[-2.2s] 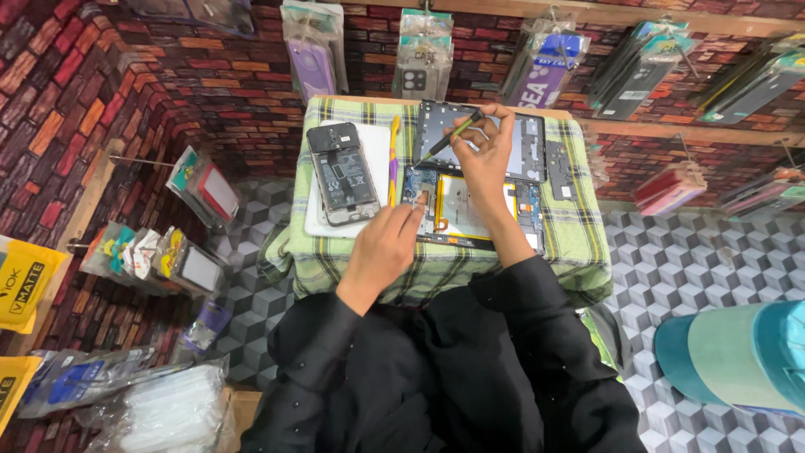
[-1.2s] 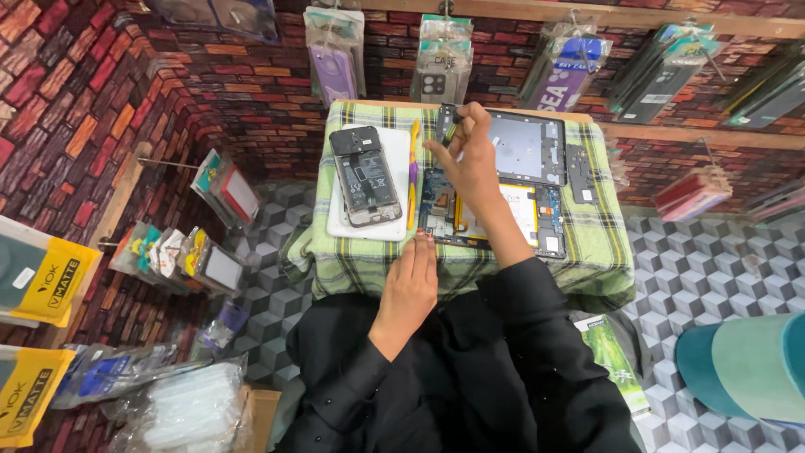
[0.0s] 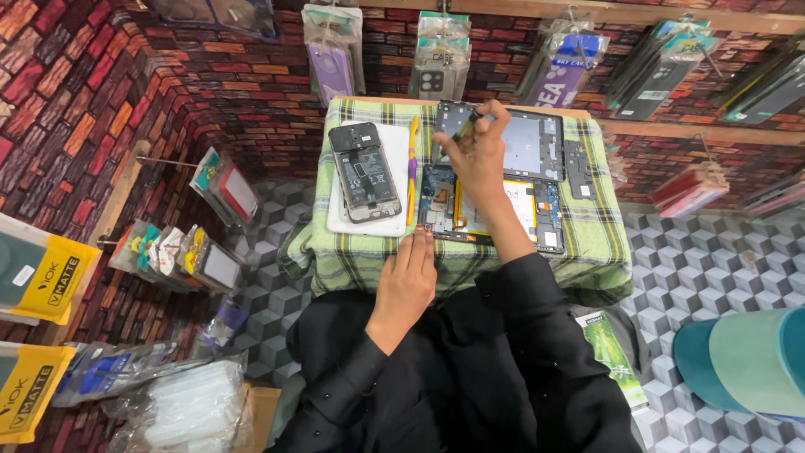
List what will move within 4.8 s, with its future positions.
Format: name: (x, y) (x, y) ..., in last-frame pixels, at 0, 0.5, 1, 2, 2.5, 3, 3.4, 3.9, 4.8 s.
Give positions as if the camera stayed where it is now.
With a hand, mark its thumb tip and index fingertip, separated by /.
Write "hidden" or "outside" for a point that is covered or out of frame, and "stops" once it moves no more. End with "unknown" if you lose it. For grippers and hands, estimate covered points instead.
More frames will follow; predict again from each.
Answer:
black and green precision screwdriver: (458, 135) (448, 137) (452, 135) (481, 128) (478, 128) (478, 129) (480, 128) (486, 129) (489, 147)
right hand: (444, 139)/(480, 112) (434, 139)/(462, 115) (439, 137)/(467, 113) (470, 131)/(510, 95) (468, 132)/(505, 95) (468, 133)/(505, 95) (469, 132)/(508, 95) (472, 133)/(516, 97) (478, 154)/(518, 116)

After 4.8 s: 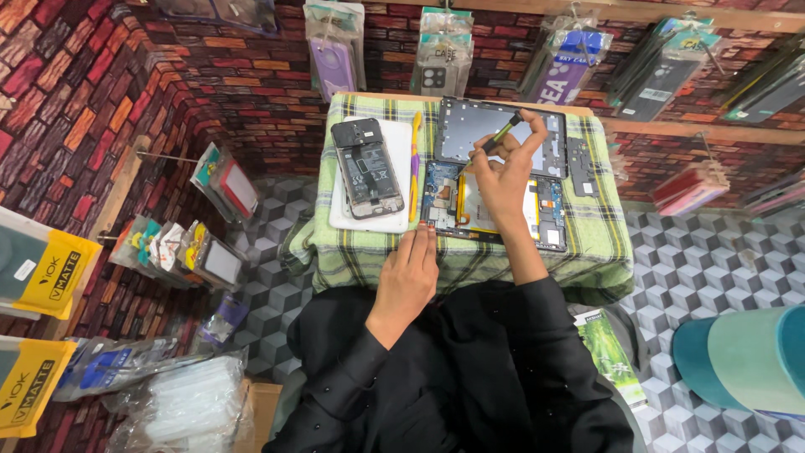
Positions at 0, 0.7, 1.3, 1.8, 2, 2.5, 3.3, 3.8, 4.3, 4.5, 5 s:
left hand: (428, 259)/(428, 228) (428, 259)/(428, 227) (428, 258)/(428, 227) (429, 258)/(429, 227) (429, 260)/(428, 227) (427, 225)/(429, 193) (442, 192)/(449, 172) (440, 191)/(450, 170) (443, 190)/(442, 166) (433, 217)/(442, 190) (426, 247)/(430, 221)

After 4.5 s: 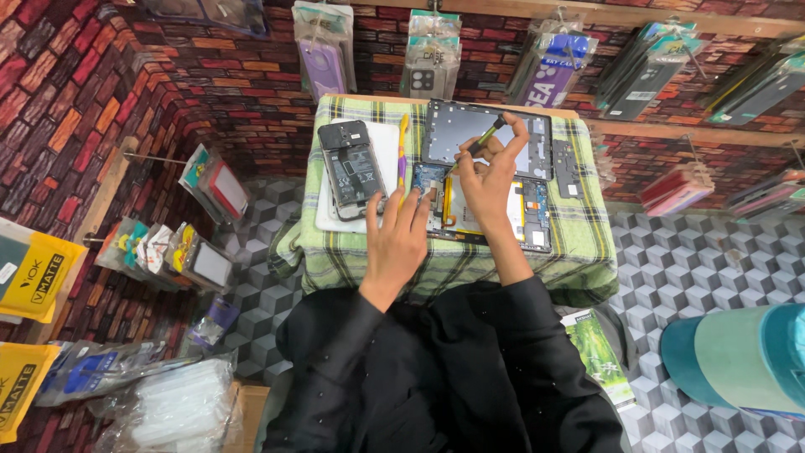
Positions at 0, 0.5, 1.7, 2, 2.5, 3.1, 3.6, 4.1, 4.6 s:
black and green precision screwdriver: (475, 146) (473, 146) (458, 134) (476, 147) (466, 141) (455, 145) (471, 144) (490, 137) (480, 138)
left hand: (417, 221)/(425, 194) (410, 251)/(413, 225) (411, 261)/(412, 228) stops
right hand: (467, 153)/(505, 114) (463, 152)/(499, 114) (444, 141)/(469, 108) (457, 153)/(498, 123) (447, 146)/(483, 113) (454, 148)/(472, 115) (457, 144)/(492, 116) (478, 143)/(526, 112) (472, 147)/(513, 111)

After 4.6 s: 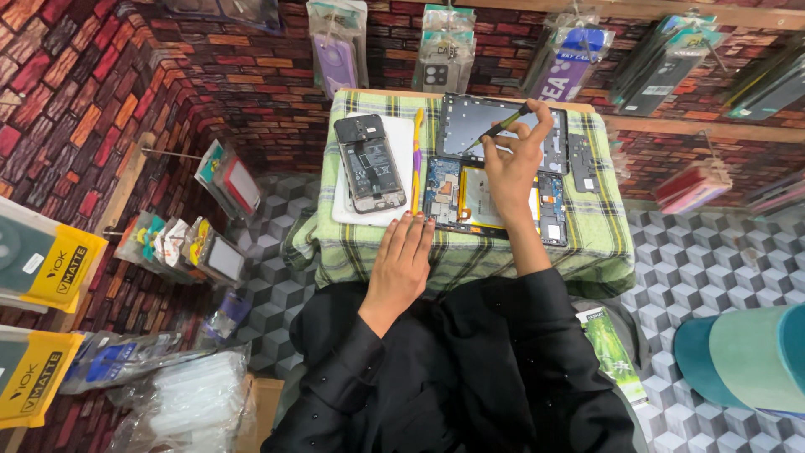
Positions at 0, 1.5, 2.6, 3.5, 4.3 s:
black and green precision screwdriver: (496, 130) (460, 153) (460, 152) (541, 129) (493, 141)
right hand: (487, 139)/(529, 102) (454, 162)/(486, 116) (455, 164)/(485, 115) (545, 130)/(556, 125) (503, 144)/(532, 120)

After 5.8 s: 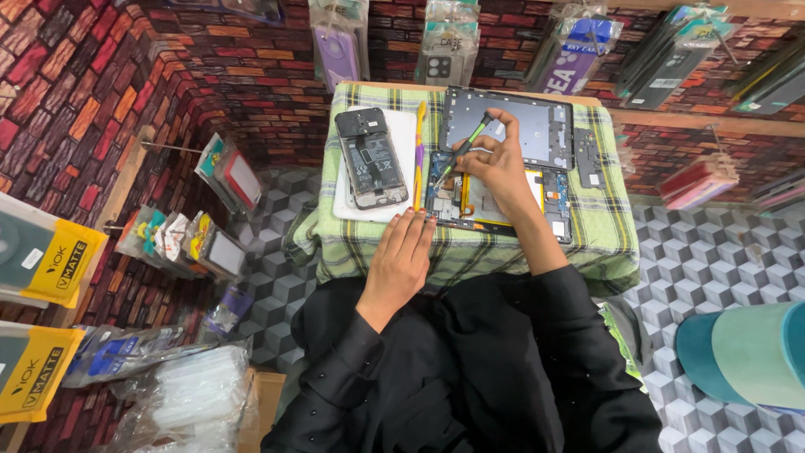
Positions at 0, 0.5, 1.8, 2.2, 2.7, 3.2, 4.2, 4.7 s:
black and green precision screwdriver: (463, 150) (467, 150) (464, 150) (483, 140) (562, 135) (502, 132) (464, 145) (463, 147)
left hand: (422, 252)/(430, 216) (422, 253)/(430, 217) (446, 218)/(433, 183) (445, 215)/(431, 184) (444, 215)/(432, 184) (438, 226)/(426, 190) (433, 247)/(427, 209) (433, 248)/(428, 209)
right hand: (463, 160)/(487, 114) (466, 162)/(491, 114) (462, 164)/(486, 117) (486, 148)/(524, 110) (563, 137)/(584, 144) (502, 144)/(542, 107) (459, 161)/(488, 106) (459, 161)/(487, 107)

